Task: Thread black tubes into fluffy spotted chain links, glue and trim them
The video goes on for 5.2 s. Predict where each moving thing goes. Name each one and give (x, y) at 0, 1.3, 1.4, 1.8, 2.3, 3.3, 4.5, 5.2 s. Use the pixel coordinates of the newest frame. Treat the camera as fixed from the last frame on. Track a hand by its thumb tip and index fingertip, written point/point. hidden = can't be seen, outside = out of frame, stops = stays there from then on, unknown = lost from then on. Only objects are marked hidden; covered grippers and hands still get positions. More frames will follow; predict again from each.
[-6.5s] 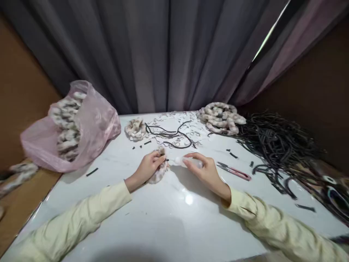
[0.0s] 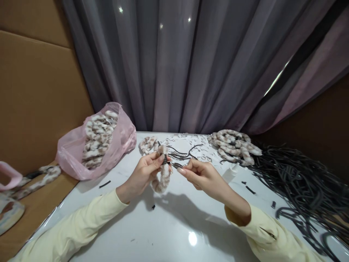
left hand: (166, 157)/(169, 160) (169, 158)/(170, 157) (170, 159)/(171, 158) (172, 161)/(171, 165) (169, 156)/(168, 158) (170, 160)/(169, 169) (171, 160)/(170, 171) (171, 159)/(174, 165)
right hand: (180, 169)/(190, 176) (179, 173)/(193, 180) (180, 175)/(192, 182) (180, 178)/(188, 185) (175, 176)/(188, 182) (180, 173)/(194, 180) (178, 174)/(190, 179) (178, 173)/(187, 179)

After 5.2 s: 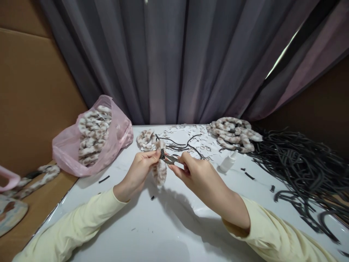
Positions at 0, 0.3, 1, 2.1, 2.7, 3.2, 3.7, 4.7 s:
fluffy spotted ring: (160, 168) (162, 167) (162, 163) stops
pink thread snips: (174, 161) (173, 159) (174, 157) (176, 152) (174, 154) (173, 156) (177, 155) (171, 158)
left hand: (165, 151)/(169, 157) (163, 150)/(166, 156) (161, 146)/(165, 150) (162, 145)/(168, 148) (164, 148)/(167, 153) (165, 150)/(166, 159) (165, 148)/(168, 154) (165, 152)/(162, 164)
right hand: (173, 165)/(183, 169) (172, 165)/(182, 171) (172, 162)/(183, 166) (173, 156)/(184, 161) (172, 159)/(182, 163) (170, 160)/(179, 164) (175, 159)/(186, 163) (171, 163)/(178, 169)

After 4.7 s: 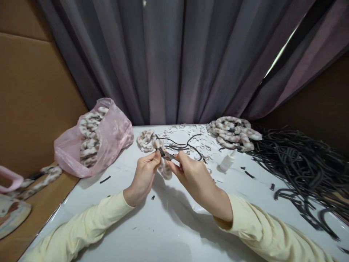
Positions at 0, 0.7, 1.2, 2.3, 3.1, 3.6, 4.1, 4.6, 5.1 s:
fluffy spotted ring: (164, 163) (161, 160) (174, 158) (157, 175) (149, 177) (151, 176) (145, 175) (149, 169) (159, 184)
pink thread snips: (171, 157) (192, 157) (247, 207) (271, 210) (252, 179) (246, 170) (254, 174) stops
thin black tube: hidden hidden (196, 151) (196, 151) (196, 151) (196, 151) (180, 152) (189, 140) (179, 176)
left hand: (165, 151)/(162, 163) (153, 141)/(164, 147) (161, 155)/(164, 163) (141, 174)/(154, 169) (146, 166)/(141, 173) (146, 168)/(146, 168) (145, 165)/(143, 164) (157, 157)/(160, 163) (173, 170)/(173, 191)
right hand: (171, 162)/(178, 167) (190, 160)/(203, 163) (243, 206)/(255, 216) (262, 209)/(274, 218) (247, 182)/(256, 185) (248, 175)/(251, 178) (179, 155)/(177, 154) (183, 138)/(183, 140) (182, 175)/(178, 185)

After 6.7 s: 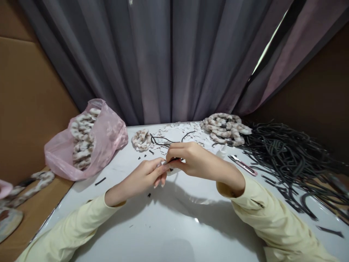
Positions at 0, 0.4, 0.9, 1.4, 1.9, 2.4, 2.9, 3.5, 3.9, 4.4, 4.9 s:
fluffy spotted ring: (164, 166) (165, 164) (169, 164) (172, 169) (173, 170) (165, 163) (154, 169) (154, 156) (157, 152) (166, 166) (171, 169)
thin black tube: (175, 162) (183, 166) (182, 162) (174, 185) (184, 188) (171, 187) (171, 185) (156, 164) (160, 173) (186, 176) (200, 172)
left hand: (171, 164)/(166, 178) (170, 165)/(163, 173) (165, 164)/(160, 173) (166, 172)/(163, 181) (166, 171)/(172, 166) (158, 159)/(162, 158) (159, 149)/(154, 156) (158, 148)/(155, 150) (155, 153)/(156, 150) (156, 167)/(164, 171) (158, 170)/(171, 165)
right hand: (172, 160)/(170, 166) (173, 159)/(170, 165) (178, 156)/(174, 162) (169, 160)/(164, 164) (176, 159)/(168, 171) (174, 150)/(165, 149) (170, 161)/(157, 163) (159, 158)/(164, 153) (162, 155)/(169, 149) (170, 158)/(167, 155) (170, 157)/(165, 159)

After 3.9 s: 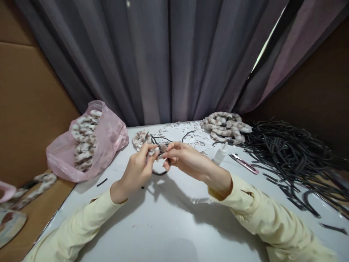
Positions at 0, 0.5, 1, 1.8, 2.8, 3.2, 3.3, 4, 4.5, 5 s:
fluffy spotted ring: (157, 152) (167, 165) (172, 169) (156, 170) (159, 153) (168, 159) (174, 170) (173, 171) (155, 165) (156, 153)
thin black tube: (161, 172) (187, 175) (202, 171) (159, 155) (159, 169) (168, 165) (171, 163) (171, 172) (163, 161) (159, 164)
left hand: (155, 153)/(157, 150) (157, 167)/(165, 171) (159, 170)/(171, 165) (159, 154)/(156, 156) (145, 157)/(158, 152) (153, 164)/(163, 169) (153, 169)/(166, 172) (163, 168)/(175, 167) (159, 148)/(156, 149) (155, 152)/(155, 147)
right hand: (162, 154)/(169, 148) (171, 157)/(168, 154) (171, 157)/(166, 158) (165, 166)/(160, 160) (164, 162)/(164, 154) (179, 171)/(167, 157) (179, 164)/(170, 153) (171, 157)/(164, 155) (165, 166)/(155, 159) (158, 159)/(158, 161)

